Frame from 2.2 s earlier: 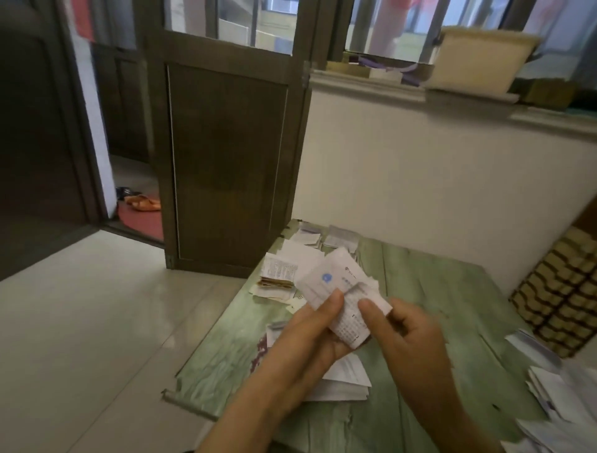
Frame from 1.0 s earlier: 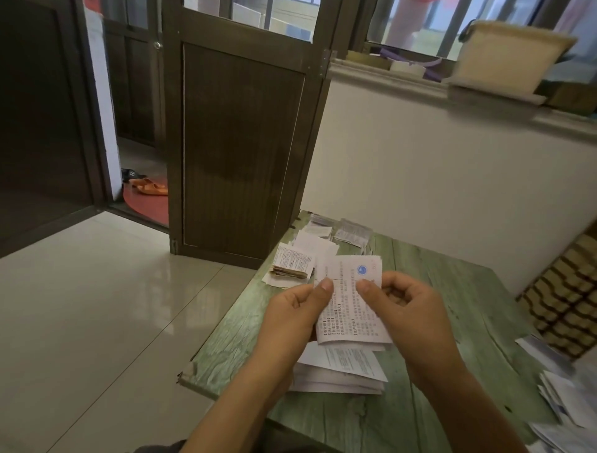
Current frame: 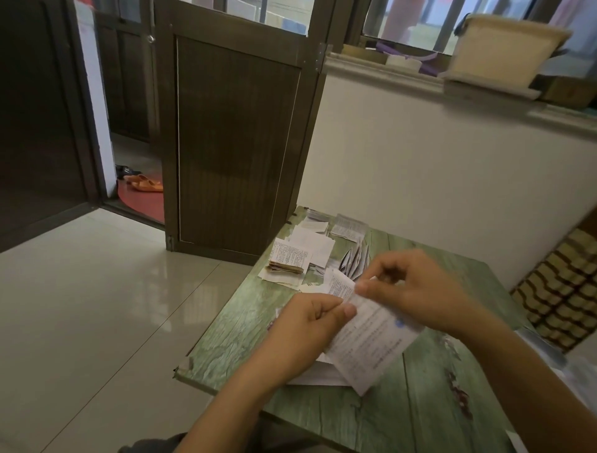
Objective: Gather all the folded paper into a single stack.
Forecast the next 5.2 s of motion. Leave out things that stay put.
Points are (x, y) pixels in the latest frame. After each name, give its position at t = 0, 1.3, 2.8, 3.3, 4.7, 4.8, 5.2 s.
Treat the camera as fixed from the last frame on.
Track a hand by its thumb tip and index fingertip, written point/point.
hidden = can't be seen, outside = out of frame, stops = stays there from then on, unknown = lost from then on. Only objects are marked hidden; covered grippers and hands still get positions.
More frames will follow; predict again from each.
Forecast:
folded leaflet with blue logo: (368, 334) (344, 310) (351, 308) (351, 311) (370, 310) (381, 301) (284, 284)
left hand: (352, 301)/(355, 327) (325, 292)/(330, 289) (334, 307)/(339, 307) (335, 314)/(337, 313) (333, 283)/(331, 292) (348, 290)/(341, 282) (281, 273)/(285, 276)
right hand: (353, 281)/(362, 289) (356, 301)/(366, 289) (360, 289)/(344, 298) (344, 300)/(346, 297) (383, 310)/(385, 316) (390, 303)/(390, 305) (354, 301)/(352, 291)

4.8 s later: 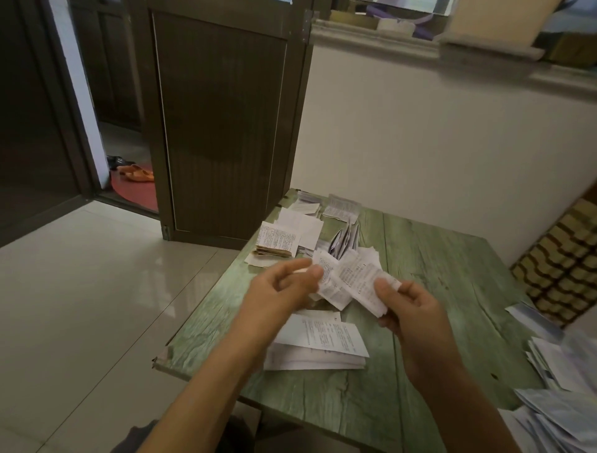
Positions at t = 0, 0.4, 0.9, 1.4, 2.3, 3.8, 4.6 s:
folded leaflet with blue logo: (366, 282) (263, 269) (276, 278) (241, 264) (241, 276) (237, 258) (244, 257)
creased printed leaflet: (329, 282) (330, 276) (338, 282) (352, 279) (348, 288) stops
small bundle of brown-edged folded papers: (276, 240) (276, 240) (276, 240) (276, 240) (269, 240) (247, 261) (255, 260)
left hand: (324, 272)/(321, 264) (260, 257)/(263, 260) (275, 266)/(273, 268) (244, 254)/(240, 260) (239, 267)/(234, 264) (227, 246)/(216, 237) (227, 228)/(240, 231)
right hand: (374, 284)/(375, 286) (341, 283)/(340, 273) (359, 285)/(354, 276) (294, 286)/(280, 261) (271, 239)/(265, 225) (240, 248)/(240, 220) (232, 246)/(232, 223)

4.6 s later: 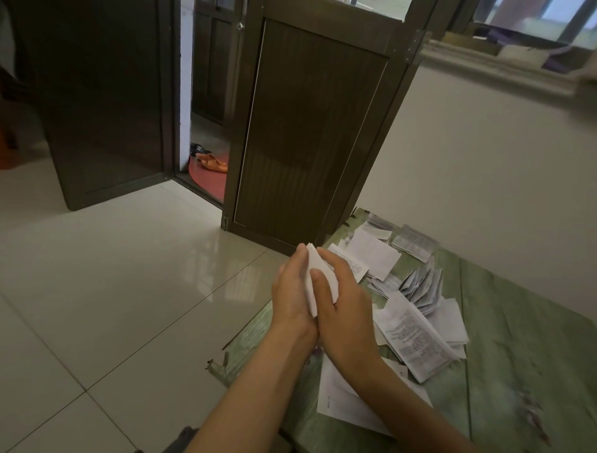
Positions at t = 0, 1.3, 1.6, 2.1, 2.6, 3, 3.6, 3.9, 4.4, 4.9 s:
folded leaflet with blue logo: (319, 278) (287, 280) (302, 262) (320, 274) (354, 298) (361, 314) (363, 339) (365, 336) (366, 323) (408, 309)
small bundle of brown-edged folded papers: (321, 280) (287, 281) (302, 263) (321, 275) (355, 299) (363, 316) (365, 341) (367, 338) (368, 325) (410, 312)
small printed paper slip: (349, 263) (331, 281) (343, 268) (342, 287) (353, 331) (363, 347) (366, 345) (367, 344) (369, 342) (405, 331)
left hand: (307, 243)/(317, 248) (289, 272)/(284, 272) (305, 250)/(318, 249) (321, 255)/(326, 254) (363, 284)/(367, 283) (369, 291)/(366, 292) (371, 310)/(355, 292) (359, 300)/(365, 310) (349, 293)/(362, 296) (375, 334)/(363, 303)
right hand: (314, 266)/(315, 240) (333, 262)/(336, 255) (346, 243)/(351, 235) (366, 261)/(367, 252) (363, 290)/(363, 278) (367, 299)/(367, 288) (354, 314)/(358, 315) (354, 309)/(359, 312) (374, 294)/(378, 278) (412, 290)/(422, 296)

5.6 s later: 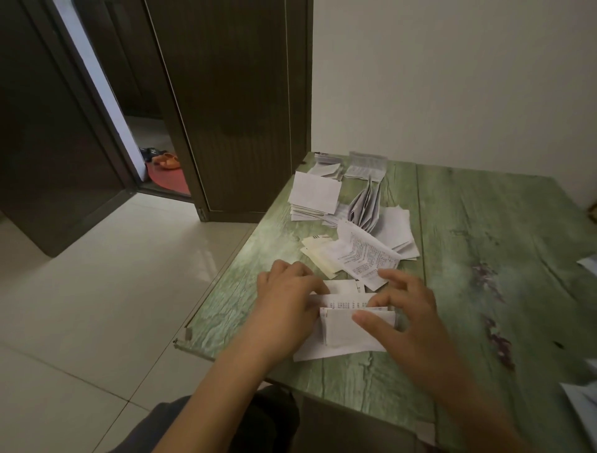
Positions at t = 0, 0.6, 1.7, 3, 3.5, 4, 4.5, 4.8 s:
folded leaflet with blue logo: (356, 326) (368, 341) (390, 349) (381, 351) (382, 358) (380, 346) (372, 323) (381, 317)
stack of long folded white sheets: (338, 329) (345, 341) (363, 346) (351, 351) (349, 358) (351, 343) (342, 326) (345, 321)
stack of square folded white papers: (343, 287) (343, 287) (343, 287) (343, 287) (341, 310) (292, 262) (331, 377) (337, 379)
left hand: (320, 289)/(333, 282) (337, 324)/(331, 320) (313, 273)/(321, 269) (343, 296)/(343, 304) (335, 314)/(330, 298) (268, 240)/(277, 243) (331, 336)/(336, 337) (335, 337)/(341, 344)
right hand: (350, 315)/(365, 315) (360, 338)/(372, 328) (379, 334)/(395, 337) (369, 339)/(383, 312) (371, 347)/(372, 328) (370, 332)/(371, 315) (366, 316)/(352, 300) (372, 319)/(359, 298)

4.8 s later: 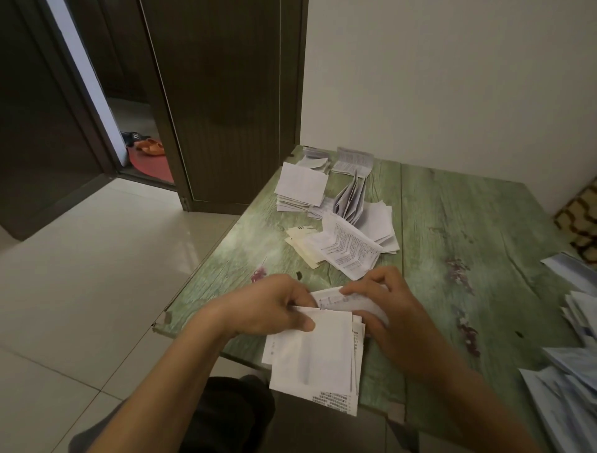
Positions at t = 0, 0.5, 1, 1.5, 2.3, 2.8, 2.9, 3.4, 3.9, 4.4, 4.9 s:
folded leaflet with blue logo: (359, 305) (359, 301) (365, 305) (375, 330) (336, 311) (339, 310) (342, 291) (349, 274) (349, 286) stops
stack of long folded white sheets: (325, 308) (330, 306) (331, 306) (328, 300) (331, 265) (338, 284) (332, 272) (347, 257) (344, 262) (345, 265) (351, 267)
stack of square folded white papers: (314, 358) (316, 356) (314, 357) (305, 348) (317, 296) (324, 310) (325, 299) (343, 284) (343, 289) stops
left hand: (314, 323)/(320, 329) (316, 321)/(326, 327) (314, 326)/(322, 331) (299, 320)/(308, 326) (306, 276)/(318, 264) (323, 305)/(327, 301) (325, 293)/(327, 294) (351, 279)/(341, 258) (361, 298)/(341, 255) (359, 297)/(340, 258) (362, 298)/(346, 262)
right hand: (350, 307)/(340, 286) (342, 305)/(343, 301) (344, 311)/(344, 296) (353, 327)/(362, 308) (323, 311)/(335, 311) (320, 310)/(328, 305) (327, 294)/(356, 271) (342, 273)/(342, 244) (375, 271)/(372, 238) (378, 270)/(370, 248) (386, 260)/(374, 263)

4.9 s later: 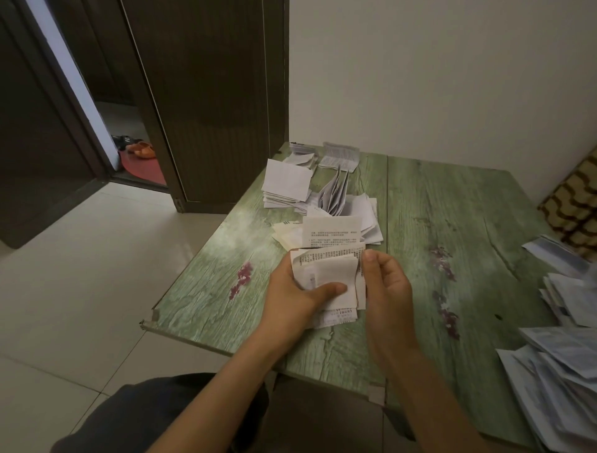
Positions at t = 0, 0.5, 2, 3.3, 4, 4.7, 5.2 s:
folded leaflet with blue logo: (331, 280) (314, 262) (440, 137) (406, 165) (416, 163) (416, 163) hidden
stack of long folded white sheets: (331, 259) (306, 246) (427, 135) (400, 164) (407, 169) stops
stack of square folded white papers: (326, 283) (314, 269) (442, 138) (402, 164) (408, 171) stops
fanned bunch of folded leaflets: (333, 192) (333, 192) (333, 192) (333, 192) (333, 192) (333, 192) (370, 157)
left hand: (343, 288)/(327, 254) (329, 269)/(321, 248) (341, 174)/(341, 176) (339, 140)/(348, 138) (299, 109)/(311, 104) (293, 165)/(302, 164) (315, 180)/(322, 179)
right hand: (365, 250)/(353, 254) (331, 270)/(323, 264) (453, 152)/(466, 151) (390, 176)/(398, 166) (439, 155)/(430, 150) (344, 184)/(315, 173) (403, 143)/(391, 146)

